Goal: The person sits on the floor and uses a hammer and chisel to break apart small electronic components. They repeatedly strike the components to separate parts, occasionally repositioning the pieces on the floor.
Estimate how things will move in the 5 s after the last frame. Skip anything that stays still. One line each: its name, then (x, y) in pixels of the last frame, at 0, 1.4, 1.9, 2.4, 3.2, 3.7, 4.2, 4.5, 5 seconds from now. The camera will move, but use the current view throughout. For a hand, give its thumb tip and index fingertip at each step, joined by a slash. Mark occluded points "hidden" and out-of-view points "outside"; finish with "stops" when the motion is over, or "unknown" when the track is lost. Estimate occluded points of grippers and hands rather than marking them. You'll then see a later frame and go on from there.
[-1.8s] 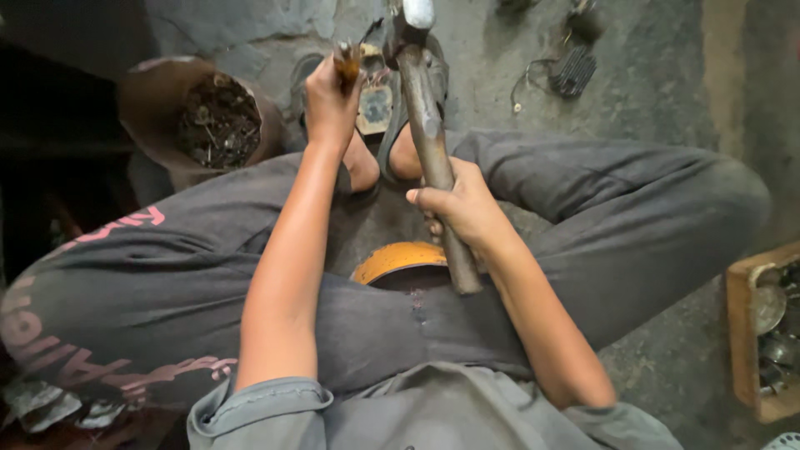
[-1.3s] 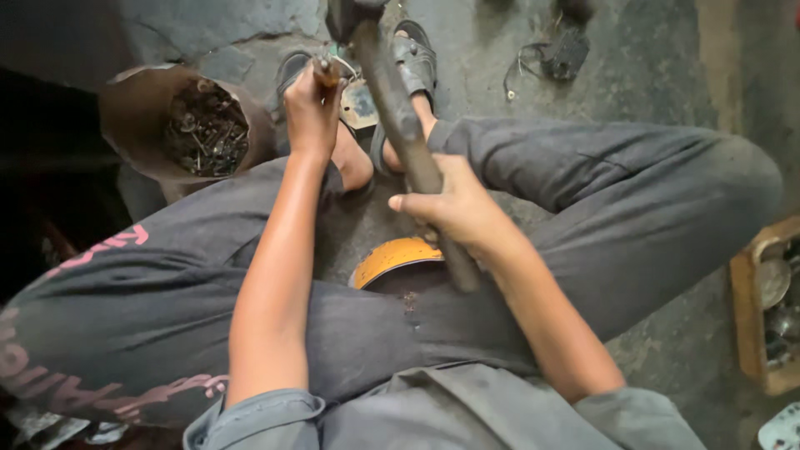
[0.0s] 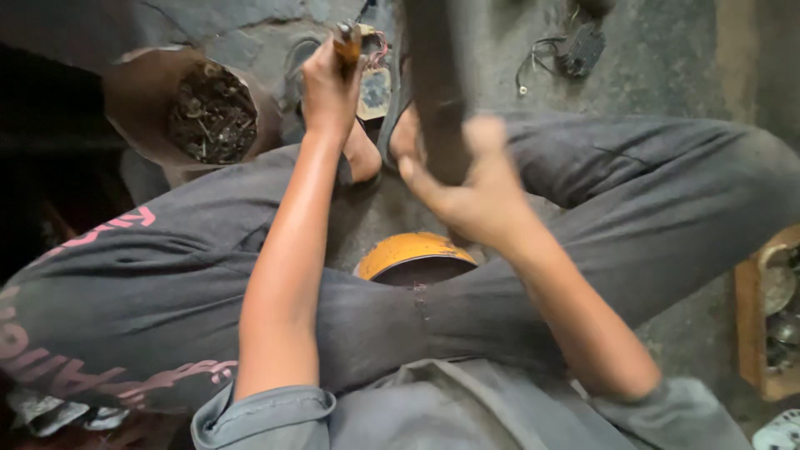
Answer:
hammer with wooden handle: (438, 87) (432, 148) (433, 161) (398, 128) (443, 140) (466, 56) (432, 127) (441, 136) (426, 138)
amber-handled screwdriver used as a chisel: (348, 55) (319, 51) (324, 52) (338, 57) (329, 49) (336, 53) (311, 51) (321, 51) (329, 46)
left hand: (358, 61)/(345, 46) (337, 50)/(323, 45) (341, 51)/(323, 48) (348, 59)/(336, 41) (343, 52)/(326, 39) (350, 53)/(336, 41) (329, 51)/(316, 47) (338, 38)/(315, 36) (345, 42)/(327, 35)
right hand: (394, 152)/(418, 137) (419, 225)/(432, 211) (421, 225)/(435, 212) (368, 198)/(390, 182) (421, 194)/(435, 167) (412, 155)/(432, 124) (414, 205)/(426, 187) (418, 191)/(432, 175) (408, 196)/(418, 177)

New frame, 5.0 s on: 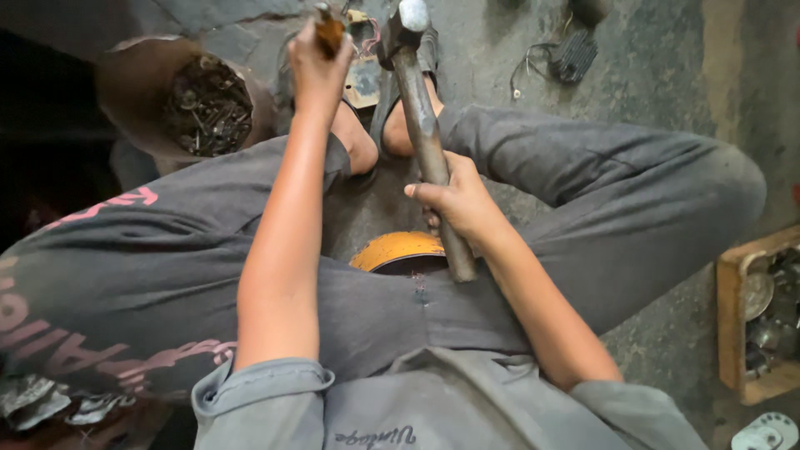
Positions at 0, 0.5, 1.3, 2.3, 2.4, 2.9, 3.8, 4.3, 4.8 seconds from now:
hammer with wooden handle: (425, 131) (401, 131) (459, 99) (505, 62) (495, 77) (450, 95) (440, 126) (459, 103) (467, 124)
amber-handled screwdriver used as a chisel: (331, 40) (334, 46) (321, 45) (339, 59) (335, 45) (341, 38) (340, 39) (338, 61) (314, 39)
left hand: (347, 36)/(330, 29) (348, 50)/(334, 35) (342, 44)/(323, 34) (352, 52)/(339, 44) (353, 48)/(337, 38) (357, 41)/(342, 23) (356, 41)/(339, 20) (352, 52)/(341, 41) (334, 35)/(318, 30)
right hand: (406, 187)/(416, 169) (394, 191)/(404, 172) (429, 160)/(442, 141) (463, 143)/(474, 141) (459, 153)/(470, 147) (429, 171)/(444, 158) (430, 179)/(439, 156) (435, 164)/(450, 157) (444, 161)/(455, 157)

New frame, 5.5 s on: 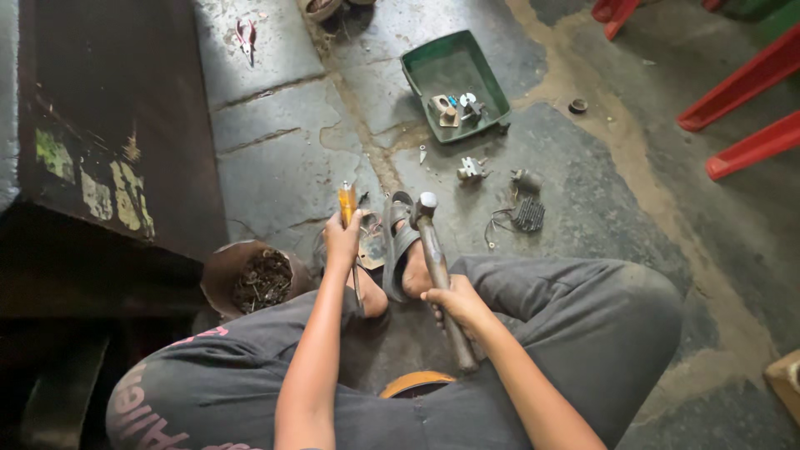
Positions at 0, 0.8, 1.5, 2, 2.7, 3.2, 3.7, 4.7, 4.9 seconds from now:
hammer with wooden handle: (438, 273) (443, 293) (427, 361) (461, 378) (455, 389) (453, 371) (454, 346) (462, 348) (456, 342)
amber-handled screwdriver used as a chisel: (350, 231) (354, 241) (374, 259) (399, 247) (448, 178) (352, 248) (351, 237) (342, 206) (359, 190)
beige flat electronic module with wires: (371, 247) (371, 247) (371, 247) (413, 228) (457, 221) stops
small silver metal component with terminals: (471, 170) (471, 170) (471, 170) (471, 170) (478, 182) (390, 248) (375, 244) (380, 238) (380, 238)
left hand: (359, 210)/(352, 216) (365, 221)/(357, 226) (385, 271)/(361, 234) (414, 263)/(408, 228) (463, 186)/(448, 174) (372, 247)/(363, 239) (371, 230)/(355, 222) (356, 200)/(348, 199) (368, 189)/(352, 172)
right hand: (423, 294)/(434, 296) (422, 323)/(428, 310) (414, 414)/(412, 374) (445, 423)/(442, 388) (441, 446)/(440, 410) (449, 420)/(433, 394) (442, 353)/(435, 341) (458, 358)/(444, 346) (452, 352)/(441, 342)

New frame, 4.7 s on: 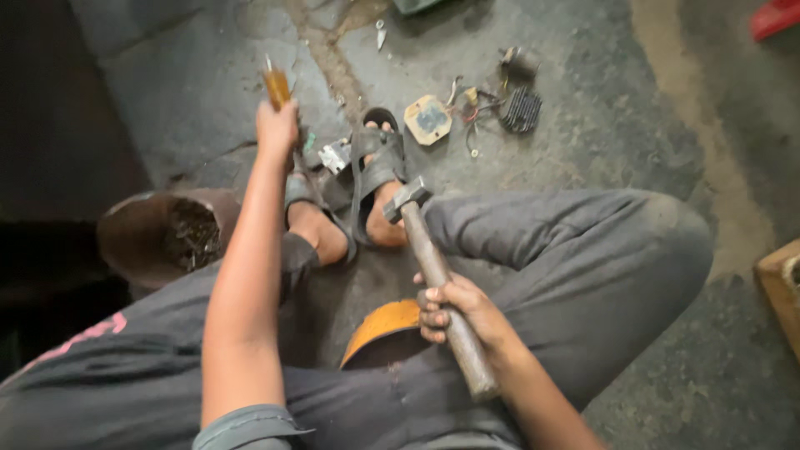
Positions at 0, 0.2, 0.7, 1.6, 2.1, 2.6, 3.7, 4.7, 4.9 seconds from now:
hammer with wooden handle: (439, 281) (432, 275) (429, 275) (429, 287) (438, 285) (455, 290) (442, 271) (438, 278) (438, 277)
amber-handled screwdriver used as a chisel: (284, 112) (296, 91) (300, 124) (289, 156) (310, 178) (328, 186) (298, 136) (283, 111) (286, 117)
small silver metal component with terminals: (335, 156) (335, 156) (335, 156) (316, 174) (333, 174) (352, 166) (338, 163) stops
left hand: (300, 103)/(290, 102) (309, 88)/(282, 66) (314, 119)/(294, 104) (313, 148)/(301, 136) (335, 189)/(329, 159) (359, 186)/(353, 157) (317, 141)/(296, 134) (296, 99)/(280, 97) (300, 105)/(283, 98)
right hand: (433, 294)/(419, 279) (427, 287)/(415, 275) (421, 284)/(409, 273) (422, 294)/(410, 282) (433, 294)/(420, 282) (451, 294)/(436, 282) (432, 269)/(422, 261) (431, 281)/(419, 272) (429, 281)/(418, 271)

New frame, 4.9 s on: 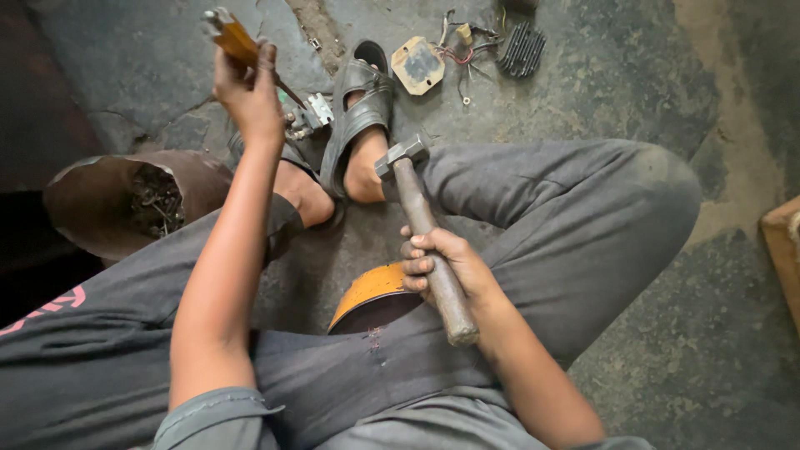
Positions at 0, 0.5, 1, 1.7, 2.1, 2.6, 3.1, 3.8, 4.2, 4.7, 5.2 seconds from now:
hammer with wooden handle: (428, 238) (425, 241) (425, 239) (406, 236) (404, 218) (430, 216) (427, 83) (419, 145) (423, 147) (440, 142) (430, 137)
amber-handled screwdriver used as a chisel: (255, 63) (265, 65) (282, 61) (294, 74) (311, 64) (331, 56) (325, 61) (267, 75) (306, 88) (313, 111) (295, 105)
small silver metal component with terminals: (312, 115) (312, 115) (312, 115) (312, 115) (312, 115) (312, 115) (312, 115) (312, 115) (312, 115) (331, 119) (323, 112)
left hand: (269, 48)/(249, 40) (278, 50)/(258, 39) (304, 50)/(274, 36) (314, 74)/(299, 69) (328, 70)/(317, 48) (343, 59)/(327, 49) (330, 73)/(323, 59) (274, 56)/(271, 68) (315, 82)/(302, 73) (336, 132)/(305, 115) (311, 105)/(289, 99)
right hand: (418, 242)/(407, 231) (416, 248)/(406, 236) (418, 251)/(406, 238) (390, 265)/(397, 239) (386, 260)/(398, 247) (413, 251)/(424, 237) (368, 139)/(387, 129) (403, 197)/(416, 189) (404, 189)/(415, 181) (420, 180)/(430, 174) (412, 180)/(421, 174)

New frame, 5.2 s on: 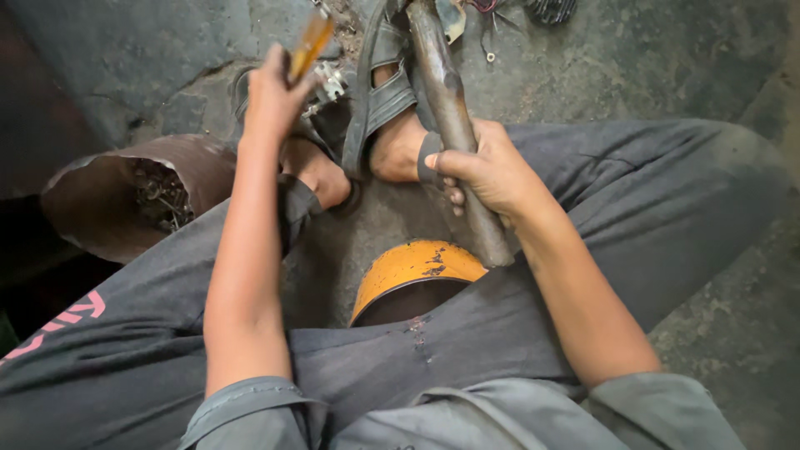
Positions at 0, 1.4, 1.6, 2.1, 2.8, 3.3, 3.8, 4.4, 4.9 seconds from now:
hammer with wooden handle: (450, 110) (445, 94) (442, 102) (445, 104) (437, 107) (437, 113) (439, 107) (442, 112) (418, 132)
amber-handled screwdriver used as a chisel: (295, 72) (258, 28) (279, 29) (259, 33) (252, 30) (273, 37) (285, 54) (294, 57) (294, 49)
left hand: (312, 72)/(288, 66) (262, 7)/outside (289, 16)/(262, 10) (267, 18)/(240, 14) (257, 12)/(230, 14) (282, 21)/(269, 31) (294, 41)/(278, 46) (291, 39)/(272, 49) (308, 27)/(292, 31)
right hand: (431, 160)/(440, 151) (424, 138)/(436, 139) (421, 142)/(433, 143) (421, 138)/(433, 138) (425, 145)/(433, 144) (422, 149)/(431, 149) (427, 146)/(435, 144) (428, 149)/(437, 147) (409, 173)/(416, 170)

